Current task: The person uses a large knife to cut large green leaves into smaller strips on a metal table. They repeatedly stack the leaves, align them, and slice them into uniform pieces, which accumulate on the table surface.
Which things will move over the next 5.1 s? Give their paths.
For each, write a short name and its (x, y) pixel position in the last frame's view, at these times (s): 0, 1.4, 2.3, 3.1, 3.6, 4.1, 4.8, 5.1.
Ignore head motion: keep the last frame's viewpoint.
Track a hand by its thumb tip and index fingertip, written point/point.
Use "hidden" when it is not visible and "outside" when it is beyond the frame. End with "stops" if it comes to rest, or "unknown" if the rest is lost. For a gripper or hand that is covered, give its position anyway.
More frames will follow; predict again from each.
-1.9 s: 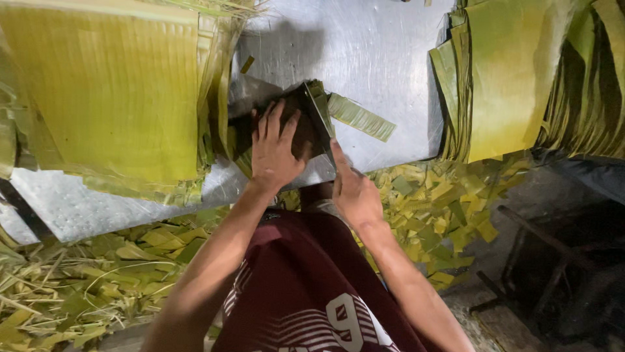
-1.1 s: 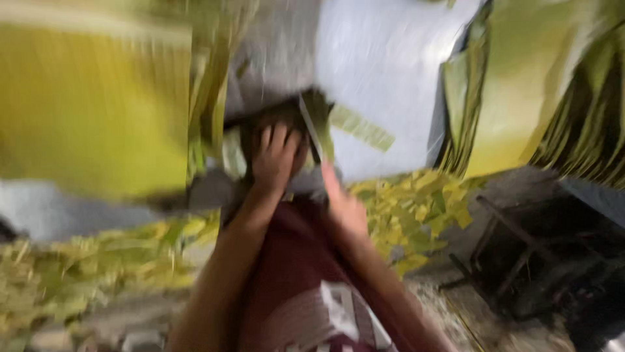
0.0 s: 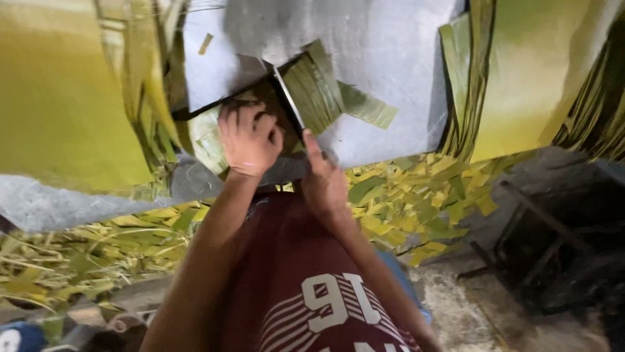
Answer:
steel cleaver: (290, 102) (351, 114) (304, 122) (349, 142) (294, 157) (299, 111) (326, 109) (350, 110)
round brown cutting template: (254, 129) (250, 129) (250, 121) (245, 127) (250, 125) (251, 122) (253, 117) (255, 114)
small trimmed stack of banana leaves: (244, 132) (241, 130) (243, 123) (239, 127) (237, 125) (236, 121) (236, 115) (240, 114)
bunch of banana leaf offcut strips: (314, 88) (402, 100) (391, 97) (395, 94) (384, 102) (384, 102) (384, 102) (408, 116)
left hand: (274, 126)/(271, 120) (269, 124)/(263, 120) (267, 119)/(263, 110) (260, 119)/(258, 114) (270, 110)/(264, 108) (264, 111)/(260, 111) (270, 111)/(259, 107) (274, 107)/(270, 104)
right hand: (309, 169)/(310, 133) (345, 195)/(360, 164) (339, 193)/(331, 153) (337, 197)/(362, 165) (282, 222)/(302, 192) (281, 176)/(301, 144) (297, 167)/(323, 141) (338, 171)/(365, 139)

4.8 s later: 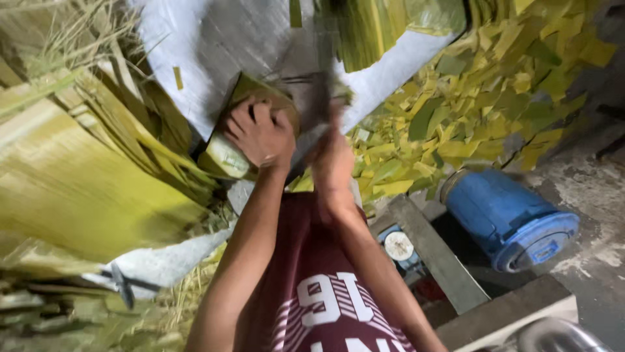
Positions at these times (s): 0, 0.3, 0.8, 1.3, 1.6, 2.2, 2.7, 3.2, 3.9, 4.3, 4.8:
steel cleaver: (325, 73) (339, 64) (251, 91) (237, 107) (236, 109) (239, 14) (235, 99) (247, 27) (344, 113) (348, 109) (416, 94)
round brown cutting template: (264, 120) (261, 118) (265, 120) (263, 128) (261, 130) (258, 128) (257, 127) (252, 131) (273, 124) (276, 119) (292, 118)
small trimmed stack of banana leaves: (249, 127) (250, 124) (257, 130) (257, 138) (254, 140) (253, 138) (251, 139) (246, 142) (260, 136) (271, 131) (306, 103)
bunch of banana leaf offcut strips: (376, 29) (408, 30) (409, 10) stops
left hand: (275, 106)/(264, 108) (275, 101)/(269, 101) (285, 112)/(276, 110) (285, 111)/(273, 110) (285, 115)/(271, 113) (280, 115)/(272, 115) (273, 112)/(266, 112) (268, 119)/(259, 113) (267, 111)/(283, 86) (266, 122)/(277, 100) (295, 108)/(268, 115)
right hand: (326, 142)/(338, 106) (359, 130)/(369, 84) (349, 80)/(294, 80) (293, 91)/(258, 100) (290, 95)/(256, 103) (319, 50)/(284, 16) (319, 68)/(260, 86) (313, 57)/(276, 16) (374, 130)/(375, 123) (384, 138)/(385, 133) (432, 143)/(430, 120)

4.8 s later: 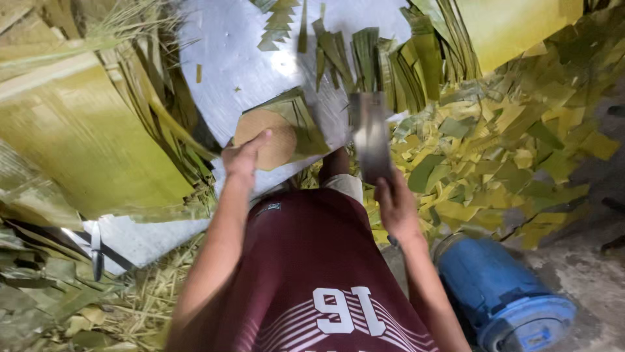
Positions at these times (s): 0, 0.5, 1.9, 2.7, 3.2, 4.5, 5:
steel cleaver: (372, 137) (306, 115) (278, 90) (256, 62) (281, 65) (367, 107) (313, 117)
round brown cutting template: (266, 139) (270, 127) (246, 122) (234, 112) (232, 101) (264, 101) (266, 109)
small trimmed stack of banana leaves: (281, 129) (278, 122) (254, 113) (241, 99) (239, 91) (269, 98) (267, 104)
left hand: (268, 130)/(247, 133) (273, 122)/(232, 122) (260, 110)/(256, 112) (245, 102)/(240, 106) (251, 88)/(249, 92) (279, 97)/(281, 94) (275, 103)/(274, 100)
right hand: (381, 182)/(383, 162) (322, 177)/(320, 139) (283, 142)/(283, 93) (283, 148)/(275, 101) (289, 123)/(284, 99) (345, 169)/(379, 132) (303, 187)/(323, 154)

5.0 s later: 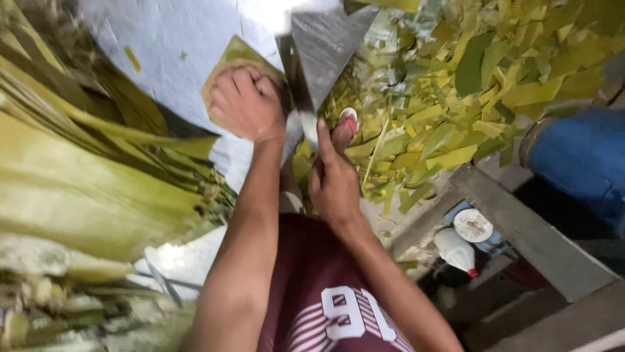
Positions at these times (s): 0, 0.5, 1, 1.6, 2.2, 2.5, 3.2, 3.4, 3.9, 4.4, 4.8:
steel cleaver: (298, 83) (294, 103) (290, 94) (364, 46) (241, 72) (262, 75) (213, 60) (201, 60) outside (330, 59) (319, 80)
round brown cutting template: (248, 95) (250, 106) (251, 108) (245, 104) (249, 99) (245, 104) (254, 112) (248, 111) (233, 113) (236, 96) (233, 119)
small trimmed stack of banana leaves: (246, 88) (249, 97) (251, 101) (244, 95) (248, 92) (246, 98) (255, 107) (249, 106) (233, 108) (236, 92) (233, 114)
left hand: (255, 83)/(251, 81) (259, 84)/(252, 82) (265, 80)/(254, 84) (260, 82)/(254, 82) (269, 83)/(256, 77) (271, 85)/(253, 75) (276, 92)/(263, 87) (272, 99)/(256, 83) (253, 97)/(247, 98) (252, 82)/(250, 85) (252, 127)/(247, 101)
right hand: (319, 164)/(325, 122) (299, 183)/(313, 145) (295, 159)/(308, 123) (377, 124)/(394, 68) (325, 97)/(273, 80) (346, 96)/(285, 79) (286, 66)/(223, 65) (298, 74)/(243, 70) (301, 36)/outside (377, 100)/(375, 93) (370, 97)/(372, 93)

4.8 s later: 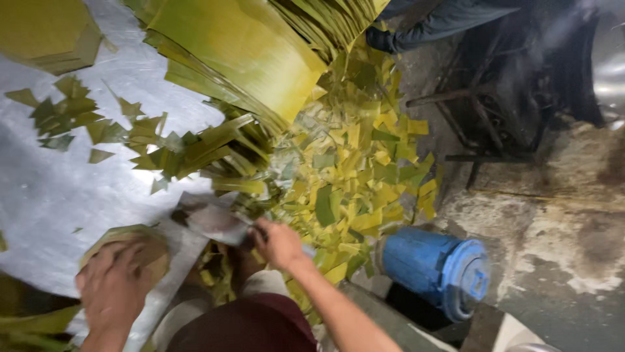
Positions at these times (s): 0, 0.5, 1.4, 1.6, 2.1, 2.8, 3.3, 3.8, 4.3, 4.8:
steel cleaver: (213, 221) (226, 209) (130, 249) (134, 253) (136, 253) (138, 241) (226, 255) (370, 347) (366, 317) (391, 212)
round brown cutting template: (127, 262) (164, 247) outside outside outside (147, 247) (238, 326) outside outside (387, 243)
small trimmed stack of banana leaves: (127, 257) (170, 241) (24, 125) (18, 100) (29, 102) outside stops
stack of rectangular banana leaf sheets: (244, 57) (244, 57) (244, 57) (244, 57) (244, 57) (244, 57) (244, 57) (244, 57) (244, 57) (208, 109)
bunch of banana leaf offcut strips: (205, 152) (205, 152) (205, 152) (205, 152) (205, 152) (205, 152) (205, 152) (148, 166) (197, 147) hidden
left hand: (147, 266)/(144, 243) (166, 250)/(156, 205) outside outside outside (69, 196)/(71, 193) (200, 319)/(204, 309) (225, 163)/(214, 158) (238, 174)/(213, 140) (241, 145)/(218, 142)
right hand: (255, 231)/(257, 227) (254, 210)/(261, 201) (176, 267)/(178, 238) (176, 268)/(177, 237) (181, 269)/(185, 239) (188, 262)/(183, 250) (258, 321)/(258, 317) outside outside (400, 246)/(394, 248)

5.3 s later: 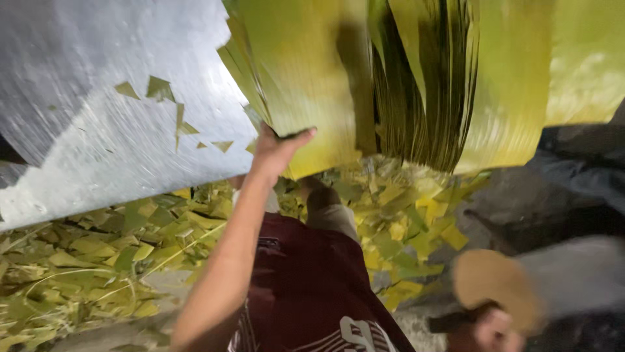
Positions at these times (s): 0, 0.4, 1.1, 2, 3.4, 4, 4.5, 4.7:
steel cleaver: (566, 276) outside outside hidden hidden hidden hidden hidden
round brown cutting template: (496, 288) outside outside hidden hidden hidden hidden hidden
stack of rectangular banana leaf sheets: (298, 83) (300, 70) (317, 89) (117, 243) (225, 187) (249, 157) (172, 260) (194, 242)
left hand: (313, 136)/(279, 123) (313, 140)/(308, 134) (319, 165)/(318, 153) (162, 285)/(164, 268) (137, 141)/(140, 125) (147, 90)/(149, 81) (145, 204)/(148, 191) (99, 186)/(120, 165)
right hand: (478, 297)/(478, 287) outside outside (171, 254)/(184, 220) (224, 132)/(240, 113) (222, 106)/(241, 85) (210, 172)/(227, 161) (204, 173)/(220, 164)

